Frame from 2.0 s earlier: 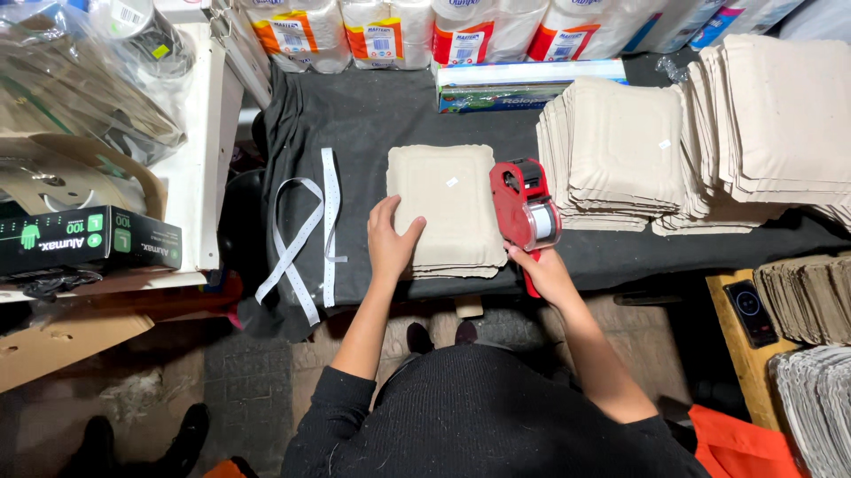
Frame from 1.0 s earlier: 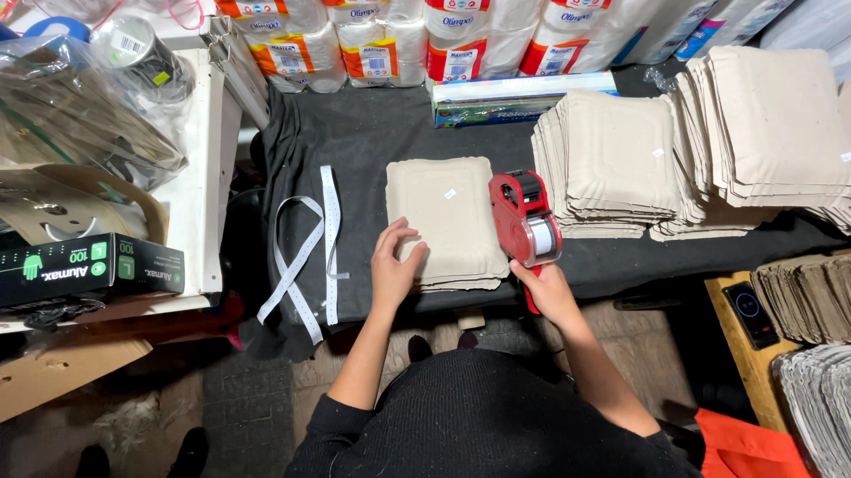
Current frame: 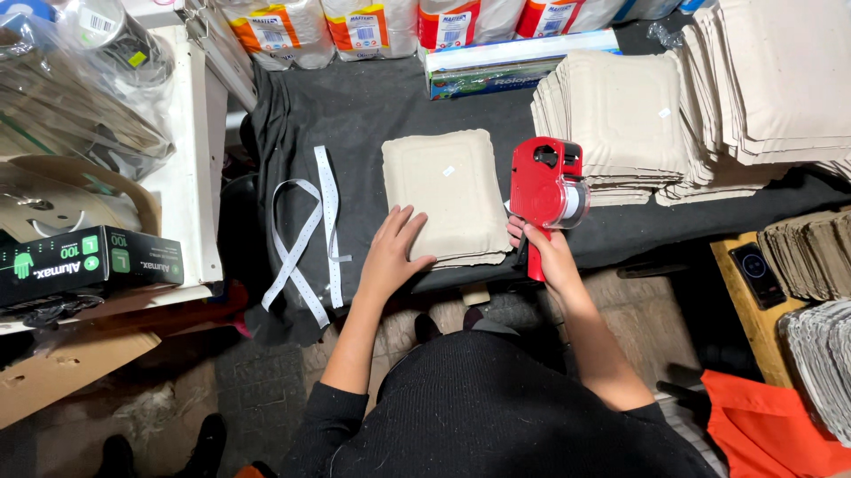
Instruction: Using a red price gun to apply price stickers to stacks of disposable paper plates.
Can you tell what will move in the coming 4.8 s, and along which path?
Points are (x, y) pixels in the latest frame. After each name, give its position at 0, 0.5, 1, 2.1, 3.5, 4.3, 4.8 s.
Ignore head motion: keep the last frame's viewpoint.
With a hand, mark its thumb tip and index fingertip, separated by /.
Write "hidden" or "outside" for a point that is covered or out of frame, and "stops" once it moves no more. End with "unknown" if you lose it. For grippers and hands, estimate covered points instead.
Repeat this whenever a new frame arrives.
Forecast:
red price gun: (545, 183) (553, 183) (547, 181) (539, 184) (769, 212) (745, 211) (725, 218)
bundle of beige paper plates: (443, 194) (443, 192) (443, 193) (441, 190) (600, 119) (617, 119) (625, 112)
left hand: (434, 262)/(425, 216) (432, 255)/(424, 223) (413, 217)/(388, 194) (388, 137)/(374, 120) (553, 61)/(551, 56) (579, 65)/(556, 57) (550, 112)/(545, 97)
right hand: (525, 225)/(525, 214) (528, 225)/(523, 213) (524, 222)/(523, 210) (517, 224)/(519, 213) (701, 221)/(696, 212) (668, 222)/(692, 203) (643, 225)/(659, 209)

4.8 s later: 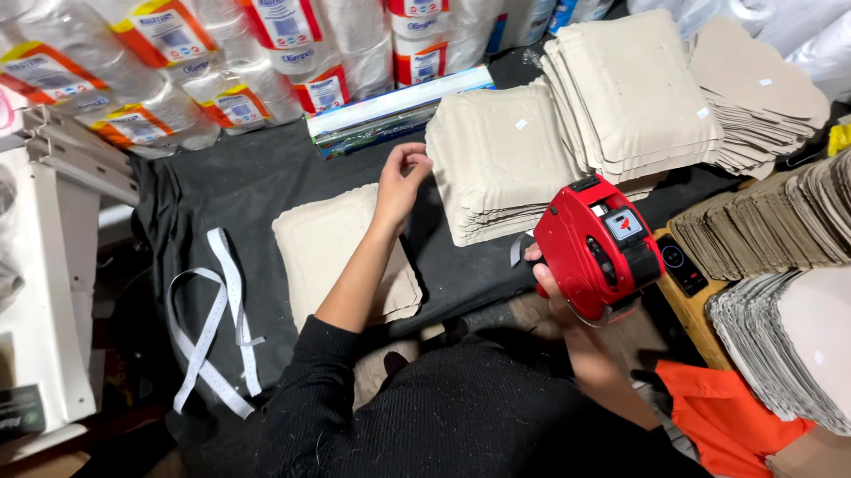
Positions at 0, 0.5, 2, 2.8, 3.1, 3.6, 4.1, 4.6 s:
red price gun: (597, 250) (509, 262) (372, 220) (403, 250) (424, 246) (434, 230) (438, 230) (445, 237)
bundle of beige paper plates: (332, 255) (332, 255) (332, 255) (332, 255) (332, 255) (339, 259) (336, 263) (329, 275)
left hand: (430, 163)/(424, 148) (332, 278)/(321, 265) (347, 307)/(320, 286) (335, 298)/(307, 280) (326, 294)/(297, 274) (312, 294)/(275, 275) (302, 294)/(286, 284) (290, 299)/(283, 284)
right hand: (529, 266)/(538, 249) (460, 283)/(456, 275) (384, 263)/(393, 262) (419, 293)/(432, 301) (419, 291)/(433, 279) (427, 273)/(427, 257) (428, 270)/(423, 268) (430, 275)/(418, 270)

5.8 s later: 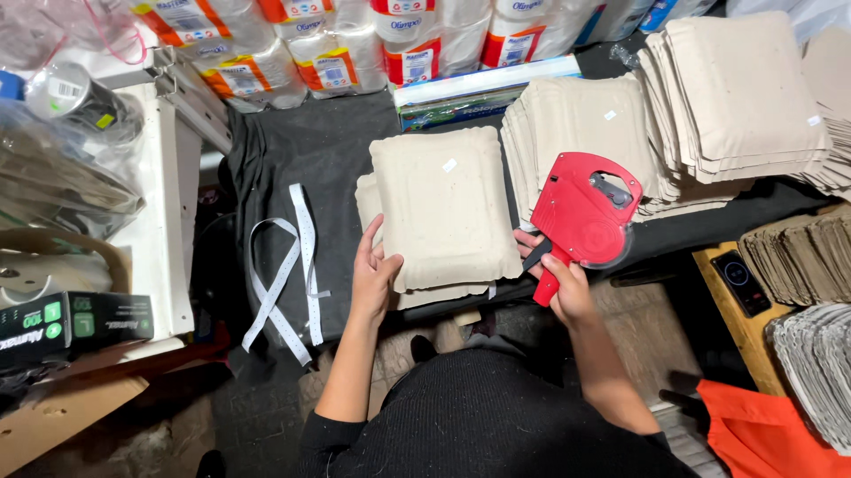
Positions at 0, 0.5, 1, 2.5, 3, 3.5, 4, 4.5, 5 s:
red price gun: (585, 210) (700, 223) (752, 206) (617, 228) (544, 257) (527, 245) (507, 200) (442, 189) (445, 202)
bundle of beige paper plates: (445, 208) (545, 158) (589, 134) stops
left hand: (402, 258)/(378, 218) (496, 209)/(470, 174) (547, 167)/(515, 136) (459, 250)/(452, 235) (429, 300)/(409, 252) (434, 309)/(411, 250) (435, 299)/(412, 245) stops
right hand: (543, 257)/(533, 239) (630, 246)/(641, 216) (682, 223)/(682, 199) (553, 236)/(551, 246) (493, 267)/(488, 259) (486, 260)/(485, 259) (481, 245)/(485, 244) (457, 229)/(460, 233) (464, 239)/(477, 246)

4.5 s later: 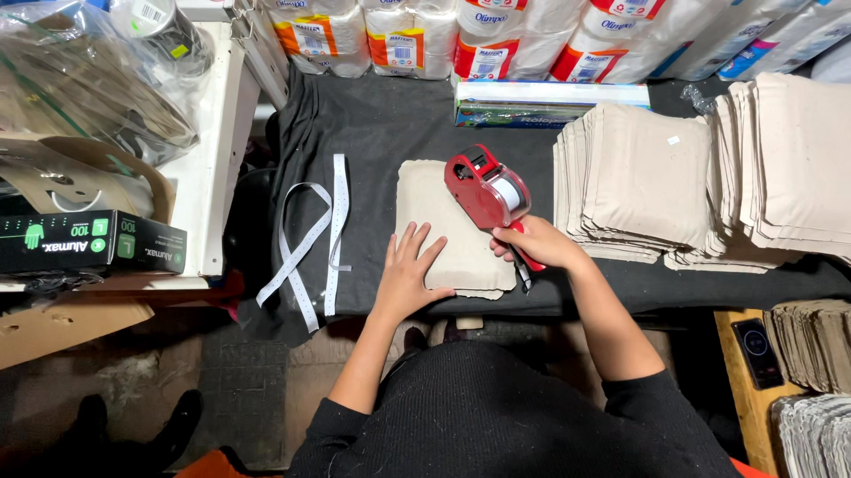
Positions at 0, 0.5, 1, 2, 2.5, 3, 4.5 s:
red price gun: (485, 189) (486, 202) (541, 237) (598, 241) (662, 303) (740, 322) (756, 290)
bundle of beige paper plates: (449, 228) (449, 228) (449, 228) (472, 238) (513, 247) (591, 183) (669, 157)
left hand: (453, 297)/(446, 240) (450, 298)/(447, 239) (454, 291)/(443, 242) (407, 264)/(388, 235) (446, 264)/(444, 242) (527, 201)/(523, 180) (600, 182)/(601, 152)
right hand: (491, 232)/(492, 237) (497, 244)/(507, 254) (541, 281)/(532, 290) (527, 277)/(538, 273) (566, 286)/(567, 321) (650, 300)/(672, 280) (663, 262)/(695, 240)

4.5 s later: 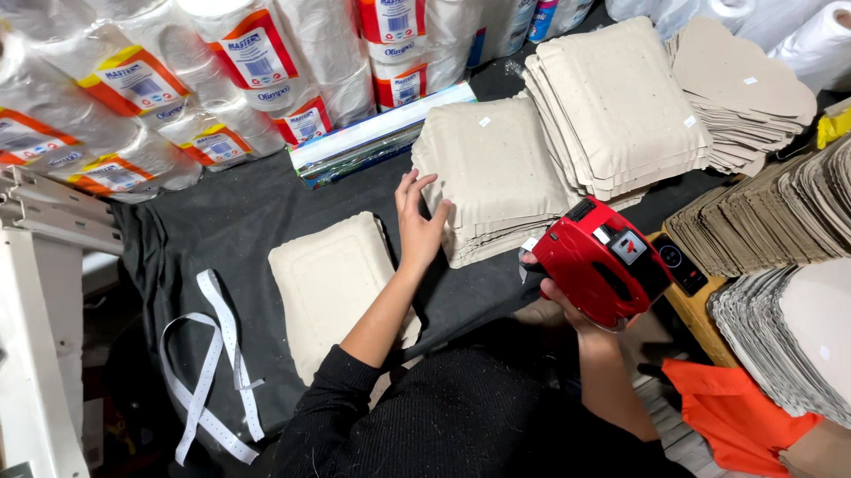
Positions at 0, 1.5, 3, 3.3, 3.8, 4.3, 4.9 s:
red price gun: (601, 263) (432, 288) (353, 270) (403, 269) (441, 234) (460, 253) (621, 282)
bundle of beige paper plates: (330, 289) (330, 289) (330, 289) (330, 289) (337, 292) (344, 270) (444, 181)
left hand: (447, 203)/(435, 177) (347, 358)/(322, 329) (361, 368)/(332, 317) (361, 368)/(332, 320) (350, 357)/(325, 336) (300, 331)/(274, 309) (396, 209)/(388, 191)
right hand: (520, 267)/(536, 236) (398, 318)/(415, 326) (377, 310)/(399, 318) (418, 314)/(424, 324) (423, 290)/(421, 270) (413, 298)/(431, 317) (550, 294)/(554, 267)

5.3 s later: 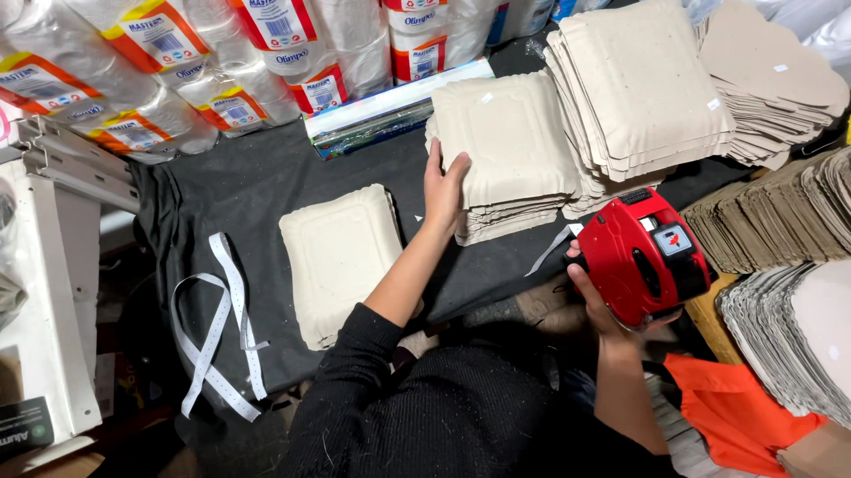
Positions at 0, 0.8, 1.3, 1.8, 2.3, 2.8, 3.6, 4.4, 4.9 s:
red price gun: (644, 259) (518, 260) (442, 252) (446, 231) (406, 228) (370, 237) (438, 251) (450, 224) (477, 235)
bundle of beige paper plates: (342, 262) (342, 262) (342, 262) (343, 264) (337, 270) (337, 270) (340, 263) (343, 258) (376, 278)
left hand: (468, 155)/(434, 138) (453, 279)/(459, 248) (382, 310)/(376, 274) (321, 320)/(314, 302) (351, 319)/(325, 290) (360, 322)/(331, 289) (362, 326)/(328, 292) (320, 314)/(302, 309) (314, 315)/(293, 296)
right hand: (570, 265)/(584, 242) (451, 278)/(460, 239) (387, 292)/(402, 284) (413, 268)/(427, 281) (392, 274)/(419, 289) (382, 284)/(391, 273) (444, 289)/(449, 294) (436, 274)/(433, 255) (458, 290)/(455, 265)

